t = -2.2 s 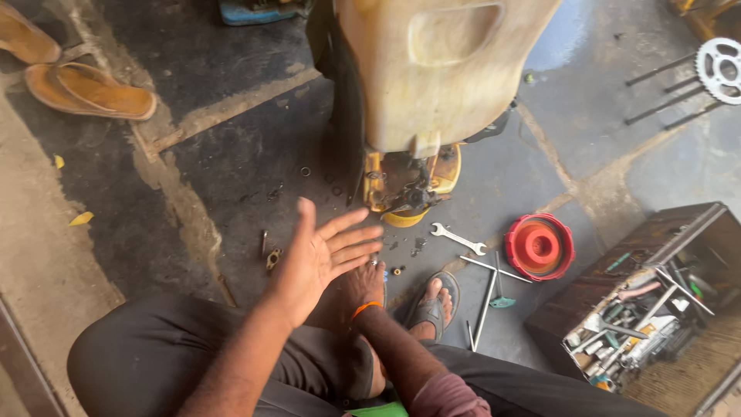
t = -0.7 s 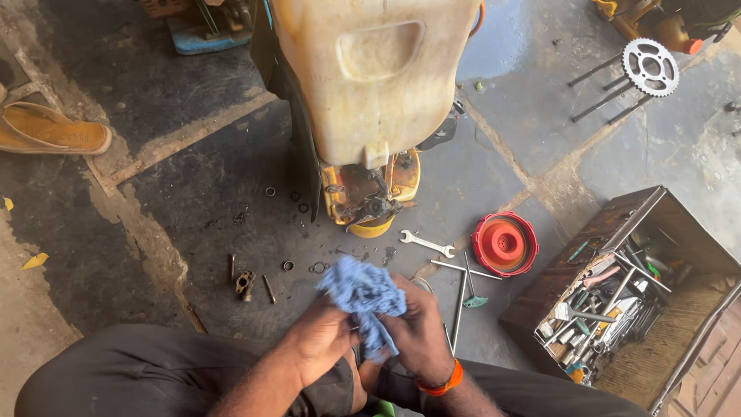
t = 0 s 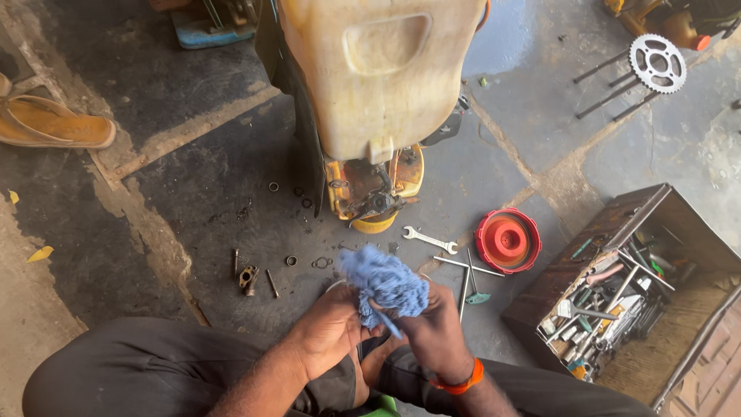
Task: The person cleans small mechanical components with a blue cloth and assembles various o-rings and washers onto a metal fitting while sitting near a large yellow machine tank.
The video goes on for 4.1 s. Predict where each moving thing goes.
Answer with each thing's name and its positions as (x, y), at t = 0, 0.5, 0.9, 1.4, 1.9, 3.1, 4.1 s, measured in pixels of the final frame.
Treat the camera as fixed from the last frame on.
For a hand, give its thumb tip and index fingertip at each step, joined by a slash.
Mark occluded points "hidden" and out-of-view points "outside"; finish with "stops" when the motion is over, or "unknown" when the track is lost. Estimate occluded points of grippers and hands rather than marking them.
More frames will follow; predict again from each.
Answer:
blue cloth: (386, 285) (408, 266) (391, 262) (381, 283) (422, 264) (425, 264) (413, 265)
metal spacer ring: hidden (353, 292) (366, 294) (383, 297) (400, 300) (370, 285) (380, 280)
left hand: (377, 294)/(383, 298) (366, 283)/(371, 284) (360, 277)/(384, 292) (367, 286)/(387, 292) (404, 311)/(398, 304) (358, 265)/(376, 290) (378, 297)/(376, 288)
right hand: (381, 309)/(377, 295) (403, 297)/(407, 270) (369, 305)/(380, 266) (380, 312)/(390, 273) (429, 258)/(412, 249) (465, 251)/(415, 241) (426, 264)/(396, 258)

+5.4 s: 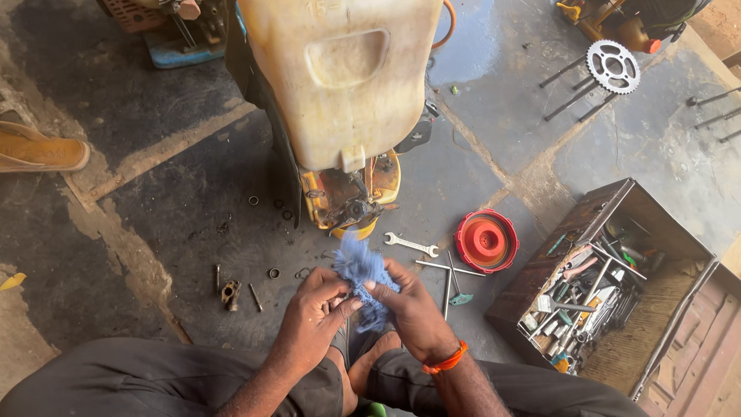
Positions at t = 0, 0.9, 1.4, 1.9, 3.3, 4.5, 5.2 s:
blue cloth: (364, 278) (422, 263) (350, 294) (373, 340) (375, 336) (386, 347) (415, 293)
metal spacer ring: hidden (347, 279) hidden hidden (356, 299) hidden hidden
left hand: (359, 304)/(357, 291) (335, 279)/(343, 270) (342, 287)/(346, 290) (359, 313)/(359, 293) (365, 311)/(357, 299) (360, 321)/(363, 296) (302, 253)/(298, 250)
right hand: (371, 288)/(360, 271) (437, 249)/(425, 239) (371, 319)/(345, 291) (382, 345)/(357, 317) (374, 322)/(360, 308) (382, 320)/(362, 316) (420, 260)/(403, 267)

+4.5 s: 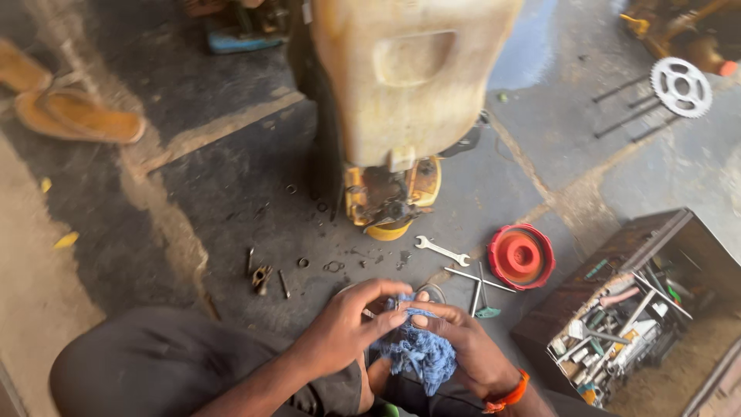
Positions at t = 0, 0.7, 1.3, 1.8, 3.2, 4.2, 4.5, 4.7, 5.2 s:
blue cloth: (417, 347) (448, 297) (482, 288) (473, 289) (446, 263) (431, 261) (426, 268) (436, 242) (411, 266)
thin oval gasket: (333, 266) (333, 266) (333, 266) (339, 274) hidden hidden hidden (441, 269) hidden
left hand: (397, 318)/(400, 294) (335, 243)/(330, 240) (321, 258)/(313, 244) (332, 274)/(327, 266) (432, 270)/(440, 288) (416, 253)/(413, 253) (410, 268)/(406, 289) (408, 256)/(406, 278) (403, 248)/(399, 251)
right hand: (416, 320)/(395, 313) (457, 264)/(438, 269) (498, 261)/(484, 261) (494, 257)/(473, 258) (445, 268)/(435, 270) (428, 271)/(428, 246) (422, 284)/(423, 260) (432, 256)/(436, 239) (409, 279)/(402, 261)

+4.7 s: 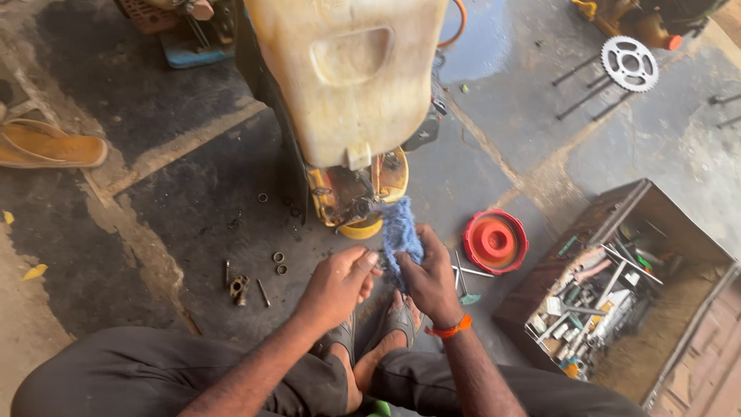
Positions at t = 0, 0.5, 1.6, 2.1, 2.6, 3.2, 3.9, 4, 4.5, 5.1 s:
blue cloth: (401, 239) (381, 265) (411, 253) (384, 251) (443, 244) (404, 248) (351, 253) (355, 243) (331, 246) (337, 227)
thin oval gasket: (381, 265) hidden (388, 237) (357, 249) (330, 229) (319, 223) hidden hidden hidden hidden
left hand: (373, 256)/(374, 277) (365, 249)/(364, 252) (383, 268)/(376, 230) (370, 272)/(375, 273) (324, 236)/(324, 235) (319, 228)/(324, 234) (341, 253)/(355, 259) (340, 248)/(354, 245) (338, 252)/(345, 258) (335, 249)/(345, 250)
right hand: (398, 253)/(400, 235) (379, 278)/(371, 261) (414, 245)/(400, 235) (380, 263)/(372, 250) (454, 239)/(439, 237) (371, 292)/(377, 289) (343, 279)/(349, 265) (336, 280)/(342, 258) (345, 266)/(352, 239) (343, 261)/(353, 230)

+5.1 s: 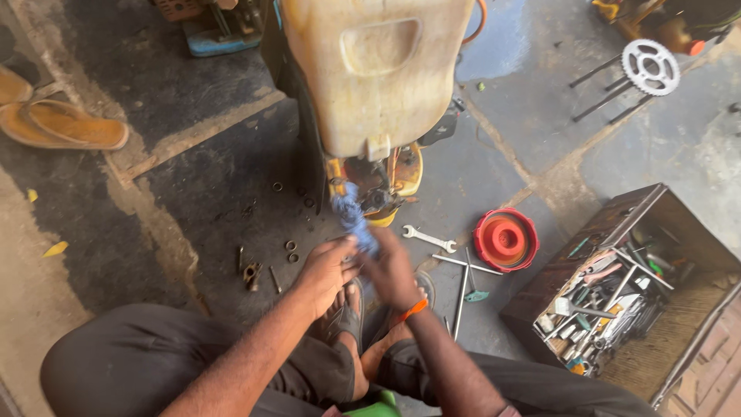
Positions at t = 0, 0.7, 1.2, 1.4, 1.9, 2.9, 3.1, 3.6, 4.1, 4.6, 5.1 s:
blue cloth: (352, 218) (438, 243) (429, 248) (425, 254) (608, 236) (520, 344) (502, 368) (533, 317) (484, 253) (356, 251) (439, 254)
left hand: (348, 241)/(358, 242) (283, 244)/(288, 242) (274, 235)/(273, 235) (260, 189)/(267, 198) (107, 237)/(160, 223) unknown
right hand: (357, 252)/(368, 222) (452, 229)/(432, 233) (441, 231)/(427, 239) (433, 238)/(427, 240) (596, 220)/(587, 221) (429, 341)/(419, 352) (484, 349)/(473, 359) (499, 308)/(500, 308) (463, 241)/(450, 228) (345, 239)/(334, 239) (427, 250)/(442, 248)

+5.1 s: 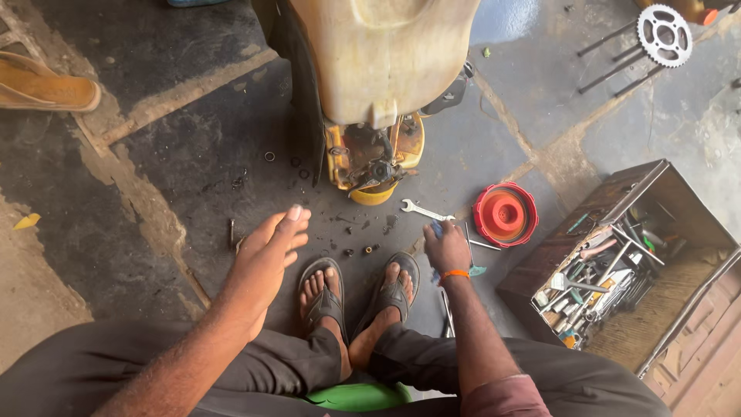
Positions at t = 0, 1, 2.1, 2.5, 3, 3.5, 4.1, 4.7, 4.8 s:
blue cloth: (437, 232) (446, 267) stops
small brass fitting: (368, 249) (338, 218) (335, 236) (332, 231) (330, 234) (363, 221) hidden hidden hidden
small black rubber seal: hidden hidden hidden hidden hidden (336, 231) (456, 142) (574, 53) (574, 53)
left hand: (294, 214)/(307, 217) (313, 227)/(306, 214) (335, 247)/(326, 237) (333, 245)/(328, 237) (328, 236)/(326, 233) (328, 231)/(334, 234) (332, 258)/(327, 252) (494, 138)/(459, 103) (465, 155)/(447, 132)
right hand: (424, 228)/(438, 226) (345, 231)/(347, 217) (339, 259)/(341, 225) (335, 250)/(335, 220) (334, 250)/(336, 219) (365, 227)/(349, 214) (388, 221)/(376, 222) (365, 274)/(358, 278) (374, 262)/(363, 265)

